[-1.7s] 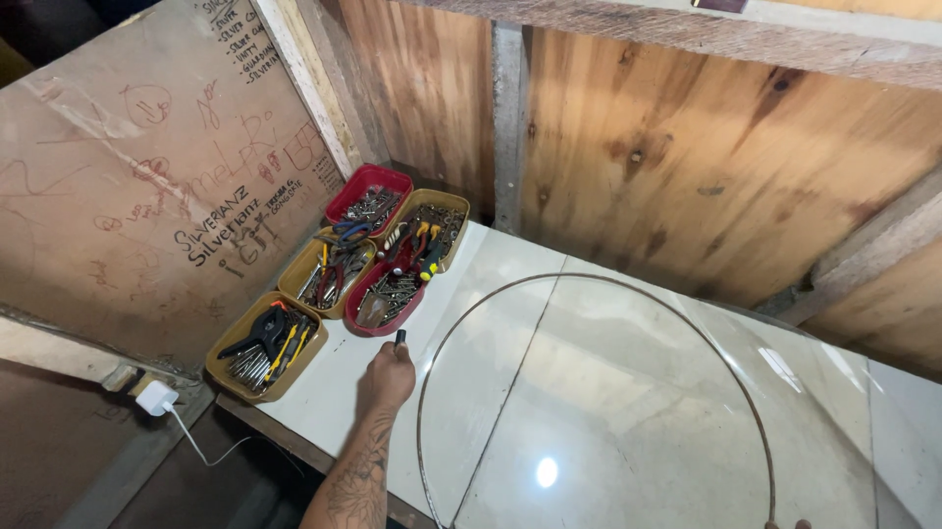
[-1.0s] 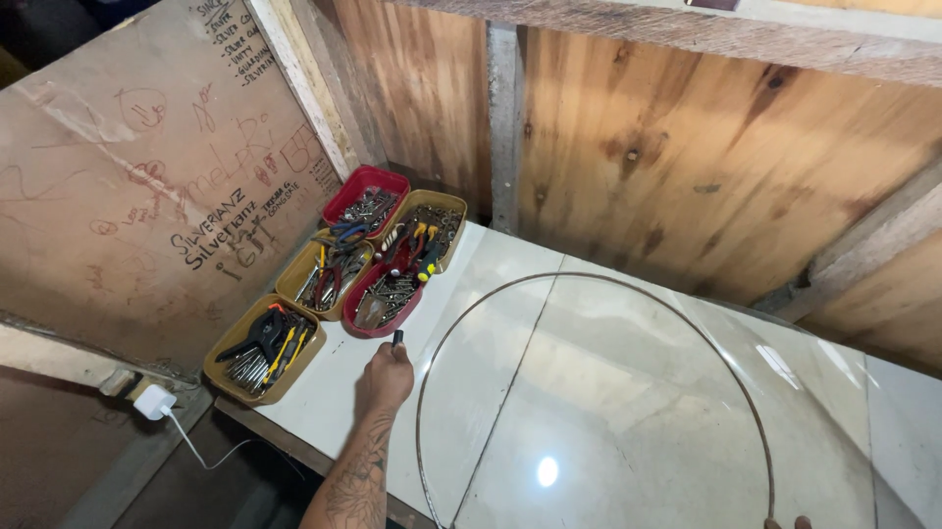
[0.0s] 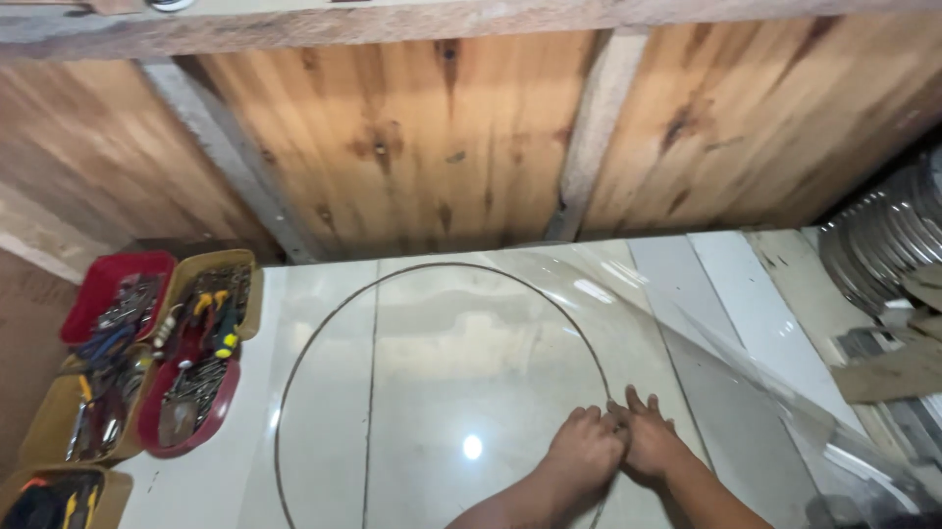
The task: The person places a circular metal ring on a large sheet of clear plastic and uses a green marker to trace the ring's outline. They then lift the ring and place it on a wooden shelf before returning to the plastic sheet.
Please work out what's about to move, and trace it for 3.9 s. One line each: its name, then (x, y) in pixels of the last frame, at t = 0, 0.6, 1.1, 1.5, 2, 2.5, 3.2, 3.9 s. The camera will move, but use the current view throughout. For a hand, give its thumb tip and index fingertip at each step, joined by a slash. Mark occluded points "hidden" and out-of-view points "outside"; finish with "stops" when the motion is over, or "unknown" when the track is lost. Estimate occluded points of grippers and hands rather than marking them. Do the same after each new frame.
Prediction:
green marker: (608, 423) (620, 428) (552, 380) (629, 425) (604, 406) (208, 402) (151, 419) (391, 272)
black marker cap: hidden hidden (625, 431) hidden hidden hidden hidden (174, 432)
left hand: (610, 454)/(621, 437) (592, 434)/(603, 423) (565, 383)/(563, 387) (622, 446)/(625, 429) (606, 422)/(604, 414) (230, 397)/(211, 400) (162, 422)/(143, 421) (388, 285)/(392, 274)
right hand: (609, 439)/(609, 402) (618, 436)/(608, 405) (611, 428)/(609, 410) (615, 437)/(612, 402) (637, 431)/(625, 415) (625, 413)/(620, 401) (620, 448)/(623, 405) (611, 456)/(622, 407)

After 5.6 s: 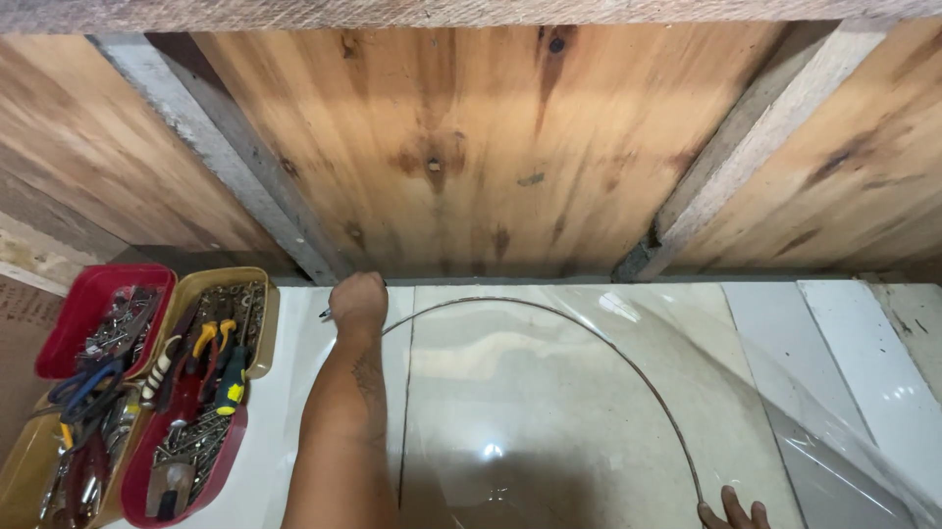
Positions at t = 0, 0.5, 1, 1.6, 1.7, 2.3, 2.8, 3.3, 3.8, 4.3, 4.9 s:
green marker: (339, 306) (344, 307) (343, 305) (528, 288) (540, 288) (605, 314) (713, 398) (710, 404) (692, 380) (596, 291) (469, 269)
clear plastic sheet: (589, 467) (592, 469) (606, 502) stops
left hand: (373, 288)/(374, 297) (375, 286)/(376, 296) (369, 294)/(379, 293) (550, 266)/(519, 288) (563, 273)/(521, 294) (608, 330)/(601, 321) (711, 416)/(698, 404) (706, 420)/(695, 403) (689, 398)/(679, 377) (603, 313)/(586, 305) (482, 281)/(466, 285)

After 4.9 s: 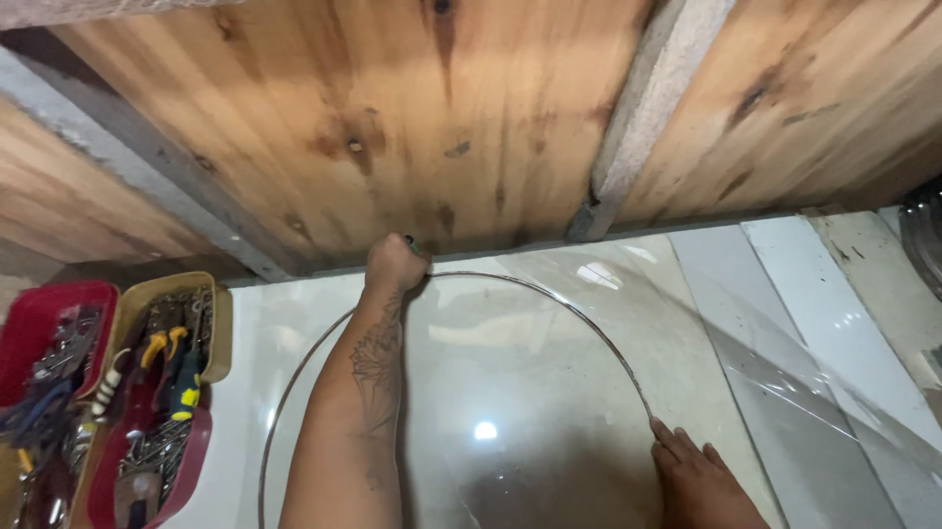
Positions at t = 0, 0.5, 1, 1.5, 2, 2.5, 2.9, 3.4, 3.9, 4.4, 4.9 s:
green marker: (411, 244) (357, 271) (302, 313) (260, 373) (233, 447) outside outside outside outside outside outside
circular metal ring: (461, 466) (461, 466) (461, 466) (461, 466) (461, 466) (461, 466) (461, 466) (461, 466) (461, 466) (461, 466) (471, 492)
clear plastic sheet: (559, 445) (559, 445) (559, 445) (559, 445) (559, 445) (559, 445) (559, 445) (559, 445) (559, 445) (573, 464) (570, 427)
left hand: (424, 254)/(411, 259) (368, 282)/(357, 286) (317, 321)/(303, 323) (275, 379)/(263, 381) (247, 450)/(235, 456) outside outside outside outside outside outside
right hand: (671, 503)/(654, 452) (654, 500)/(657, 451) (667, 492)/(657, 446) (663, 490)/(658, 440) (658, 502)/(653, 451) outside/(670, 497) outside/(665, 486) outside/(670, 491) outside/(668, 480) outside/(649, 434) outside/(649, 433)

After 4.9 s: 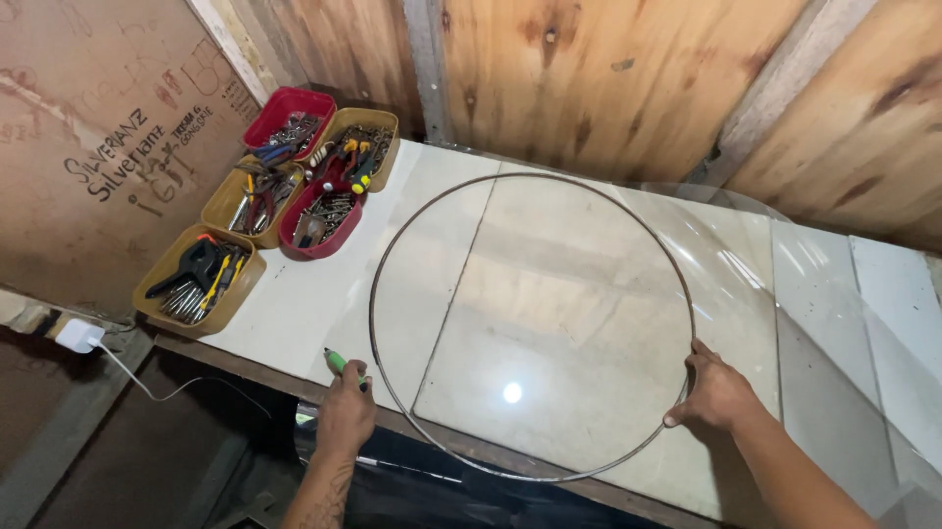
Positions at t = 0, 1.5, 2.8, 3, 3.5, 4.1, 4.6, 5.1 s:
green marker: (344, 369) (323, 315) (401, 127) (403, 121) (417, 115) (316, 342) (327, 349) (328, 348)
circular metal ring: (533, 326) (537, 315) (544, 303) (545, 306) (544, 300) (535, 305) stops
clear plastic sheet: (618, 347) (621, 327) (619, 321) (619, 322) (619, 319) (615, 322) stops
left hand: (369, 382)/(365, 371) (359, 326)/(349, 316) (427, 164)/(420, 139) (425, 159)/(424, 133) (454, 150)/(441, 135) (363, 341)/(342, 333) (367, 355)/(354, 346) (367, 355)/(356, 345)
right hand: (667, 426)/(691, 358) (666, 414)/(692, 352) (682, 381)/(689, 356) (680, 391)/(690, 358) (668, 395)/(691, 353) (664, 413)/(692, 349) stops

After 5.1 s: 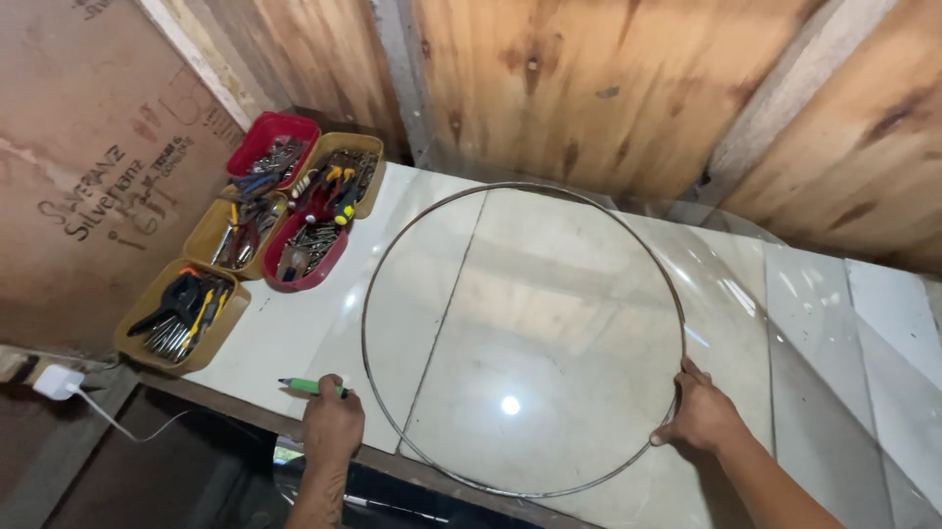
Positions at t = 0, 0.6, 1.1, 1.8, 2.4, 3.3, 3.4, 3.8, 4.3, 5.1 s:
green marker: (311, 386) (310, 385) (308, 383) (307, 383) (308, 383) (591, 323) (613, 320) (619, 280) (313, 376) outside
clear plastic sheet: (606, 356) (603, 358) (602, 361) (602, 360) (602, 360) (603, 363) (602, 362) (612, 363) (602, 364) (601, 376)
left hand: (351, 393)/(340, 382) (373, 391)/(337, 383) (372, 389)/(334, 384) (375, 389)/(335, 387) (376, 392)/(337, 387) (611, 328)/(603, 308) (637, 330)/(628, 310) (628, 319)/(629, 303) (370, 380)/(338, 370) outside
right hand: (654, 443)/(680, 377) (649, 441)/(678, 371) (650, 442)/(676, 374) (648, 431)/(677, 379) (649, 434)/(679, 376) (646, 424)/(671, 393) (647, 423)/(671, 390) (656, 427)/(675, 394) (647, 432)/(667, 393) (654, 440)/(676, 399)

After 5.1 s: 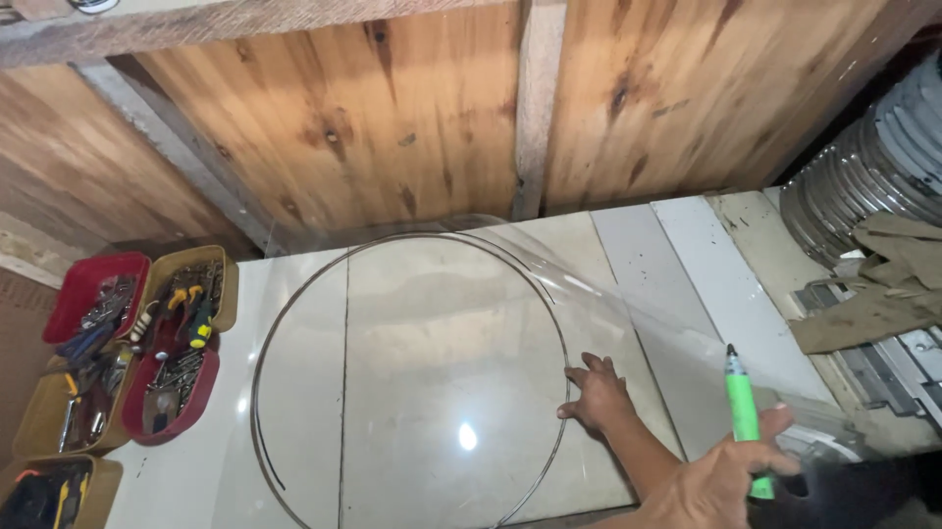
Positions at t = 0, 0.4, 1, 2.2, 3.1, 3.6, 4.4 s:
green marker: (745, 419) (689, 398) (228, 513) (256, 507) (268, 496) (264, 480) (268, 478)
circular metal ring: (409, 391) (408, 389) (409, 392) (416, 388) (422, 384) (419, 378) (418, 374)
clear plastic sheet: (500, 378) (504, 371) (499, 372) (501, 366) (507, 360) stops
left hand: (795, 522)/(792, 463) (709, 496)/(721, 453) (292, 512)/(258, 498) (306, 508)/(284, 494) (315, 504)/(294, 487) (306, 491)/(291, 473) (310, 489)/(296, 472)
right hand: (561, 414)/(567, 370) (562, 410)/(566, 367) (555, 405)/(562, 362) (561, 385)/(566, 348) stops

